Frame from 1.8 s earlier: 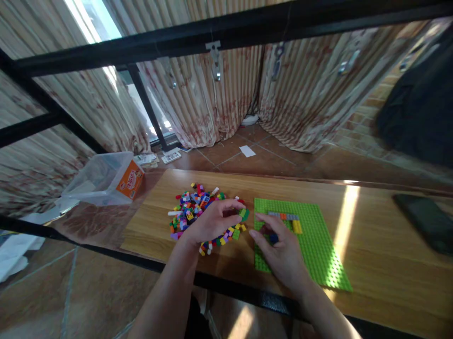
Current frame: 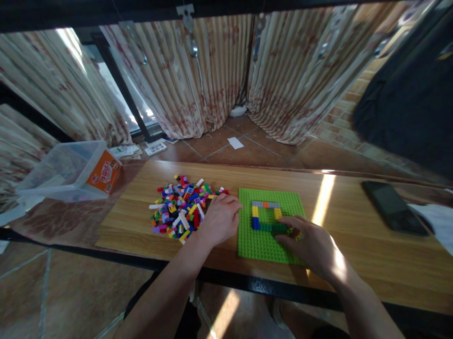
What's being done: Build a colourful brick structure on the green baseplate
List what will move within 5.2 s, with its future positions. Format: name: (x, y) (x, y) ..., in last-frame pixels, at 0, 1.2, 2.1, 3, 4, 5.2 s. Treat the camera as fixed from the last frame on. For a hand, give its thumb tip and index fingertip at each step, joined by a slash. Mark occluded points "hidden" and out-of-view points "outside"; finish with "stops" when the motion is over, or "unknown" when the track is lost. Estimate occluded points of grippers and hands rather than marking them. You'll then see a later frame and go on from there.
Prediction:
left hand: (236, 213)/(242, 214) (272, 241)/(276, 232) (271, 237)/(273, 235) (289, 262)/(286, 240) (294, 264)/(284, 237) (279, 242)/(282, 240)
right hand: (278, 234)/(277, 223) (277, 228)/(271, 226) (276, 229)/(272, 226) (286, 226)/(283, 230) (284, 225)/(281, 231) (275, 214)/(277, 215)

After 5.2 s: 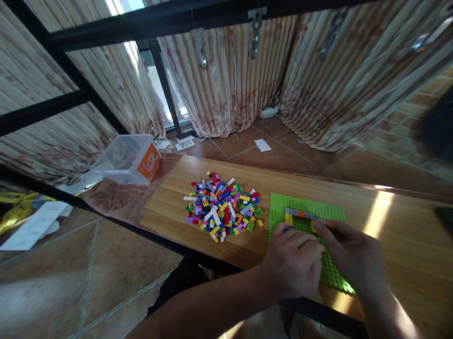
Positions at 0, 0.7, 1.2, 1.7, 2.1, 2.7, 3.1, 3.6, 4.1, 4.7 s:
small purple brick: hidden hidden hidden hidden hidden hidden (230, 200) (260, 210) (310, 218) (319, 234)
left hand: (321, 257)/(323, 255) (226, 174)/(228, 176) (224, 174)/(225, 175) (220, 173)/(222, 174) (218, 197)/(227, 194) (227, 201)/(229, 199) (230, 203)/(234, 201) (259, 209)/(266, 208) (282, 216)/(285, 213) (301, 234)/(305, 231)
right hand: (316, 226)/(316, 227) (266, 217)/(259, 210) (260, 216)/(254, 211) (262, 219)/(257, 216) (263, 220)/(258, 217) (263, 220)/(257, 218) (264, 221)/(257, 218) (267, 220)/(266, 208) (311, 223)/(307, 218) (319, 236)/(314, 233)

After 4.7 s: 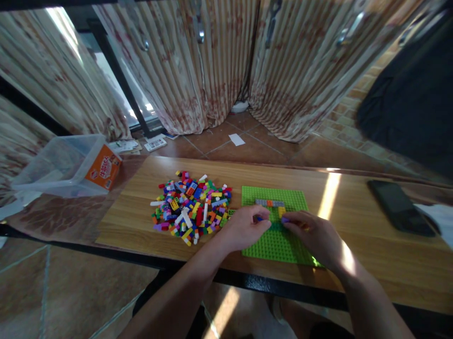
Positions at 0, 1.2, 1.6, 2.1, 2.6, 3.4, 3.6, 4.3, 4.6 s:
left hand: (269, 223)/(272, 219) (280, 232)/(284, 211) (283, 233)/(286, 210) (285, 234)/(285, 211) (285, 235)/(287, 215) (285, 231)/(287, 216) (284, 231)/(287, 217) (282, 235)/(285, 223) (280, 235)/(284, 223)

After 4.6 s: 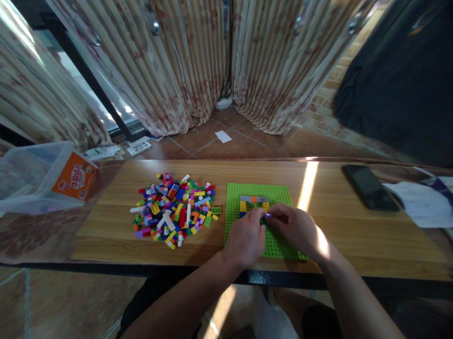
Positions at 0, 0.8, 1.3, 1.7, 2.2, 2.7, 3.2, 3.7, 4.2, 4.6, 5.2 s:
left hand: (263, 228)/(266, 215) (262, 226)/(265, 212) (264, 228)/(268, 213) (263, 227)/(266, 209) (264, 233)/(269, 211) (263, 231)/(268, 214) (253, 217)/(258, 195) (188, 176)/(186, 167) (171, 178)/(169, 172) (176, 181)/(176, 174) (171, 196)/(172, 195)
right hand: (269, 219)/(265, 217) (274, 218)/(270, 218) (271, 216)/(267, 212) (273, 214)/(271, 209) (271, 212)/(270, 208) (272, 215)/(269, 204) (274, 210)/(274, 203) (241, 222)/(244, 199) (239, 219)/(242, 199) (219, 216)/(216, 208) (209, 218)/(209, 211)

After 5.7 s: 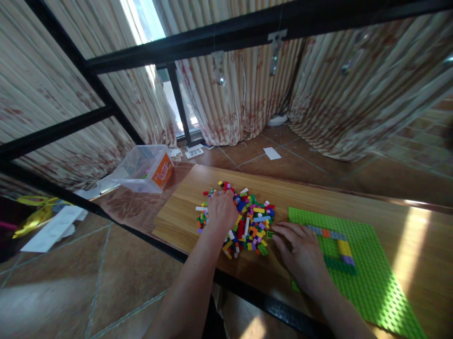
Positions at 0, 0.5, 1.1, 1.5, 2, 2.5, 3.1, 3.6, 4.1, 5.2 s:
blue brick: hidden (265, 206) (307, 222) (308, 228) (317, 228) (316, 229) (341, 241) (329, 238) (322, 236) (321, 234)
small orange brick: hidden hidden hidden hidden (299, 218) (297, 227) (248, 199) (244, 199) (272, 215) hidden
left hand: (232, 205)/(234, 201) (258, 210)/(270, 199) (297, 217)/(299, 213) (306, 225)/(304, 229) (305, 224)/(306, 229) (324, 237)/(312, 238) (256, 202)/(255, 201) (251, 201)/(250, 200) (286, 217)/(285, 220) (318, 251)/(323, 245)
right hand: (275, 235)/(271, 230) (288, 228)/(288, 215) (305, 229)/(306, 218) (308, 235)/(304, 224) (320, 235)/(311, 226) (319, 237)/(315, 231) (344, 245)/(338, 238) (335, 242)/(326, 236) (320, 242)/(322, 238) (331, 240)/(322, 234)

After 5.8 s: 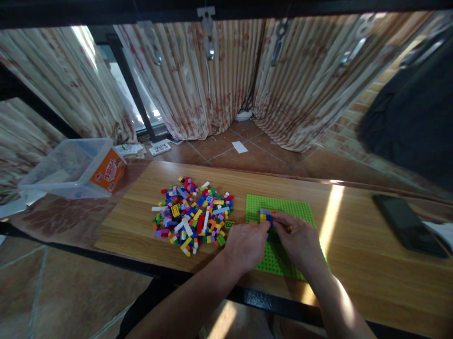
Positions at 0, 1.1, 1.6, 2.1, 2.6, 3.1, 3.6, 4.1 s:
small orange brick: hidden hidden (256, 224) (262, 225) (270, 222) (276, 220) (287, 217) (279, 217)
left hand: (266, 234)/(269, 227) (266, 238)/(268, 231) (256, 200)/(266, 210) (262, 208)/(270, 210) (273, 220)/(270, 222) (264, 213)/(262, 222) (210, 196)/(213, 197) (205, 200)/(210, 196)
right hand: (275, 221)/(270, 217) (277, 219)/(271, 213) (278, 212)/(272, 209) (261, 229)/(255, 221) (265, 226)/(265, 216) (274, 225)/(272, 213) (286, 220)/(283, 215) (282, 218)/(275, 215)

